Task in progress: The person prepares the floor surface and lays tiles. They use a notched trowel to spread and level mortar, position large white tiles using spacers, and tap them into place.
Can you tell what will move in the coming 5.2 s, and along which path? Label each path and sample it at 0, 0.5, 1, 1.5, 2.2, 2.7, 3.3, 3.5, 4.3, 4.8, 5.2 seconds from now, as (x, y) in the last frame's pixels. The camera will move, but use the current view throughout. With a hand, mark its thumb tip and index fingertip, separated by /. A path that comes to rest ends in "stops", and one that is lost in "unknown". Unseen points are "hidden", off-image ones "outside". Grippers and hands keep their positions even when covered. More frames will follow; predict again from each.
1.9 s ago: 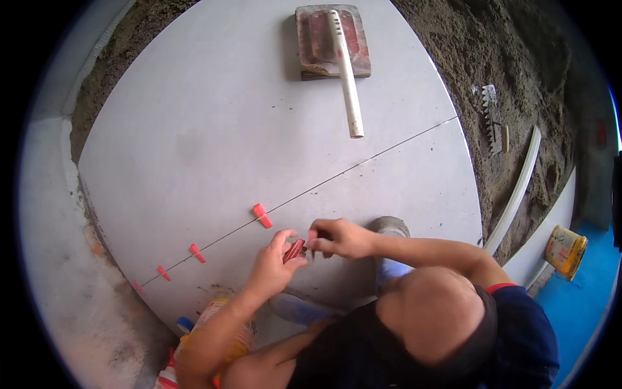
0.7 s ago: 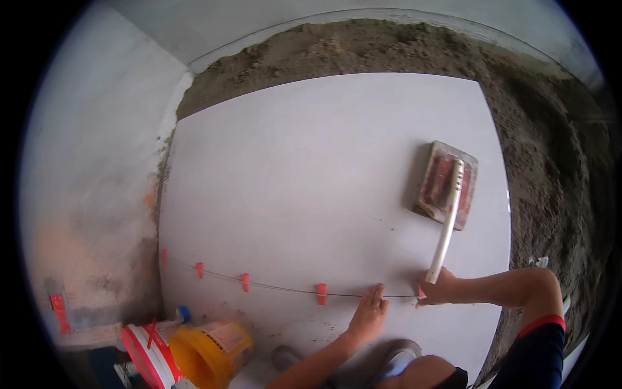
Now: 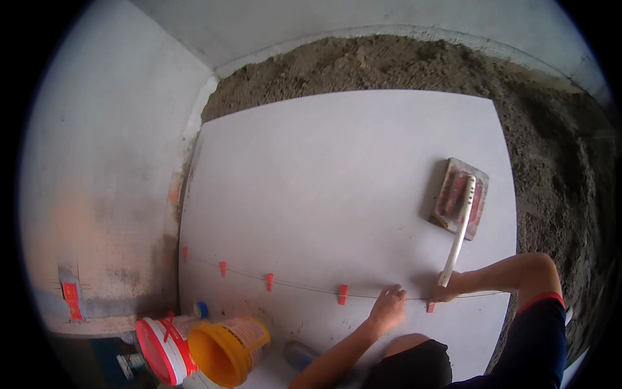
tile tapping block with white handle: (461, 200) (461, 200) (461, 200) (461, 200) (461, 200) (461, 200) (462, 200) (452, 193) (433, 190) (423, 183) (324, 169)
notched trowel: (540, 293) (540, 293) (540, 293) (540, 293) (540, 293) (540, 293) (540, 293) (539, 288) (541, 306) (539, 293) (572, 311)
red tile leveling wedge: hidden (425, 318) (504, 315) (504, 297) (502, 286) (504, 290) stops
left hand: (400, 304)/(402, 297) (414, 309)/(416, 308) (448, 318)/(454, 301) (441, 326)/(453, 297) (467, 307)/(469, 282) (460, 307)/(469, 282) (451, 269)/(454, 245) (447, 256)/(445, 229) (425, 247)/(417, 228) (405, 235)/(398, 219) (300, 216)/(291, 202)
right hand: (425, 300)/(426, 302) (427, 313)/(426, 310) (491, 317)/(492, 318) (493, 300)/(491, 304) (498, 294)/(484, 312) (512, 287)/(507, 291) (518, 298)/(519, 299) (531, 309)/(544, 310) (528, 310)/(530, 309) (527, 306)/(530, 306) (556, 318)/(558, 321)

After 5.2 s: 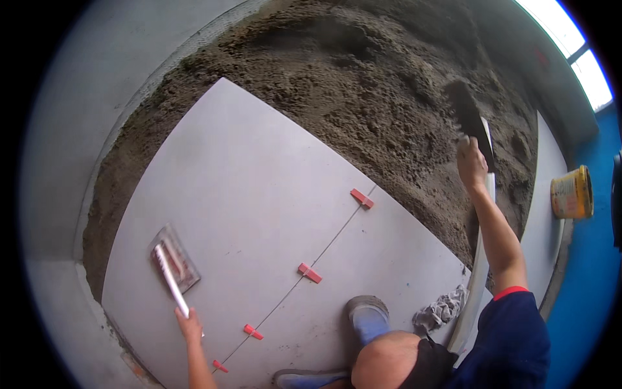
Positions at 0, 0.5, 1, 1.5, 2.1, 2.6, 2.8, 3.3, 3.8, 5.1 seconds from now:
tile tapping block with white handle: (173, 263) (170, 319) (171, 311) (170, 339) (168, 343) (169, 347) (168, 348) (172, 351) (169, 357) (171, 363)
notched trowel: (469, 122) (444, 173) (450, 147) (300, 171) (206, 174) (145, 227) (133, 240) (115, 261) (136, 342) (116, 314)
left hand: (190, 309)/(179, 305) (194, 351)/(185, 348) (198, 343)/(174, 337) (173, 363)/(174, 366) (208, 368)/(192, 368) (182, 340)/(165, 339) (175, 340)/(168, 350) (177, 339)/(174, 349) (168, 341)/(173, 357) (170, 351)/(182, 369)
right hand: (461, 145)/(469, 143) (442, 190)/(448, 184) (445, 170)/(449, 163) (319, 175)/(319, 169) (211, 165)/(224, 169) unknown

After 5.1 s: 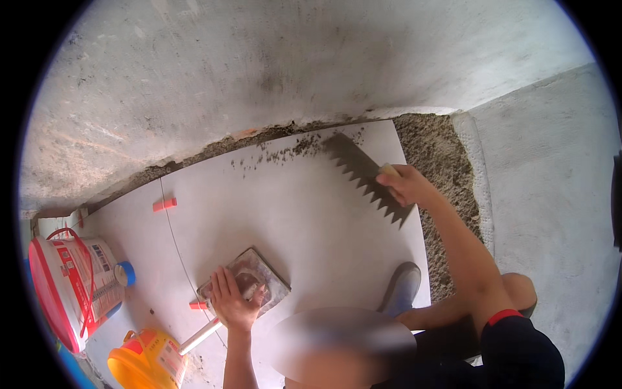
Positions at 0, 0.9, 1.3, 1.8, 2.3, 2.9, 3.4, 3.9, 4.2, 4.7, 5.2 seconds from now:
notched trowel: (369, 177) (393, 168) (397, 154) (380, 174) (288, 156) (273, 154) (298, 149) (305, 184) (234, 174) (255, 170) (313, 158)
left hand: (263, 286)/(225, 271) (262, 287)/(225, 270) (263, 287)/(226, 271) (263, 286)/(227, 273) (263, 286)/(230, 273) (265, 284)/(232, 271) (264, 284)/(231, 272) (266, 285)/(233, 273) (266, 282)/(234, 271) (261, 284)/(247, 280) (266, 283)/(232, 268)
right hand: (379, 179)/(384, 184) (398, 170)/(404, 166) (410, 158)/(413, 162) (399, 180)/(408, 177) (305, 153)/(316, 145) (295, 144)/(297, 131) (320, 144)/(321, 132) (324, 168)/(324, 164) (255, 164)/(254, 152) (272, 157)/(272, 146) (337, 155)/(334, 143)

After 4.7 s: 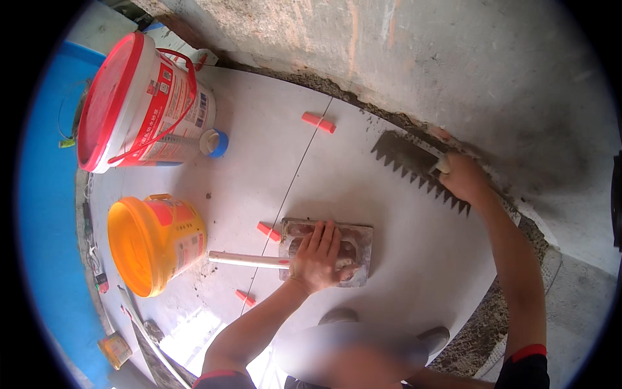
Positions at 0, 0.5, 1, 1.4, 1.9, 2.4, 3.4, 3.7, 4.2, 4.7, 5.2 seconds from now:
notched trowel: (420, 167) (461, 196) (487, 328) (505, 281) (415, 191) (380, 143) (405, 145) (429, 168) (414, 184) (424, 156) (443, 172)
left hand: (346, 260)/(339, 248) (353, 264)/(335, 227) (342, 262)/(324, 224) (343, 244)/(331, 219) (347, 232)/(334, 224) (348, 234)/(336, 225) (345, 234)/(333, 226) stops
right hand: (444, 171)/(447, 162) (480, 210)/(483, 199) (483, 340)/(484, 340) (500, 305)/(502, 307) (439, 205)/(442, 206) (397, 151)/(403, 148) (425, 152)/(429, 149) (451, 185)/(449, 179) (438, 185)/(440, 176) (444, 165)/(447, 161) (463, 180)/(464, 175)

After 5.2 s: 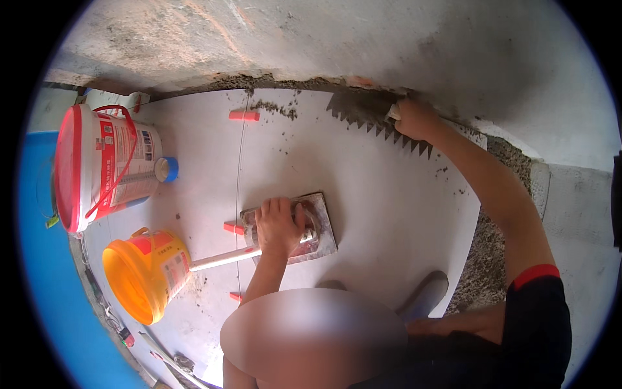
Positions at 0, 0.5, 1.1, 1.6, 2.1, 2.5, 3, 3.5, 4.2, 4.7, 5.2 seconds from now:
notched trowel: (379, 120) (396, 125) (408, 137) (418, 144) (440, 148) (364, 123) (311, 117) (285, 106) (255, 107) (270, 114) (264, 115)
right hand: (402, 120)/(403, 115) (418, 129)/(421, 122) (426, 140)/(424, 137) (431, 150)/(433, 147) (463, 163)/(464, 151) (385, 129)/(387, 117) (334, 119)/(337, 113) (299, 101)/(302, 94) (267, 101)/(265, 100) (282, 109)/(285, 103) (280, 107)/(286, 102)

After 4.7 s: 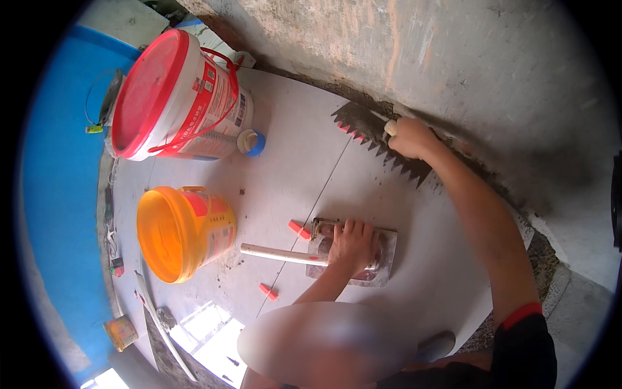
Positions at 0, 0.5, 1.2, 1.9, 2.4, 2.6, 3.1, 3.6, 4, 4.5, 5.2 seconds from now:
notched trowel: (382, 139) (374, 136) (413, 157) (445, 174) (460, 195) (403, 177) (384, 162) (467, 231) (468, 225) (496, 251) (460, 287)
left hand: (376, 236)/(366, 229) (376, 237)/(367, 227) (373, 240)/(366, 226) (372, 235)/(363, 226) (374, 233)/(366, 228) (371, 232)/(363, 227) (368, 235)/(358, 226) (367, 232)/(357, 226) (361, 229)/(352, 225) (362, 226)/(351, 222) (362, 205)/(340, 203)
right hand: (396, 140)/(398, 135) (393, 136)/(397, 133) (428, 161)/(432, 159) (463, 183)/(462, 181) (475, 205)/(476, 197) (420, 189)/(420, 192) (391, 171)/(394, 173) (466, 243)/(468, 242) (473, 239)/(472, 237) (502, 264)/(505, 259) (462, 297)/(461, 288)

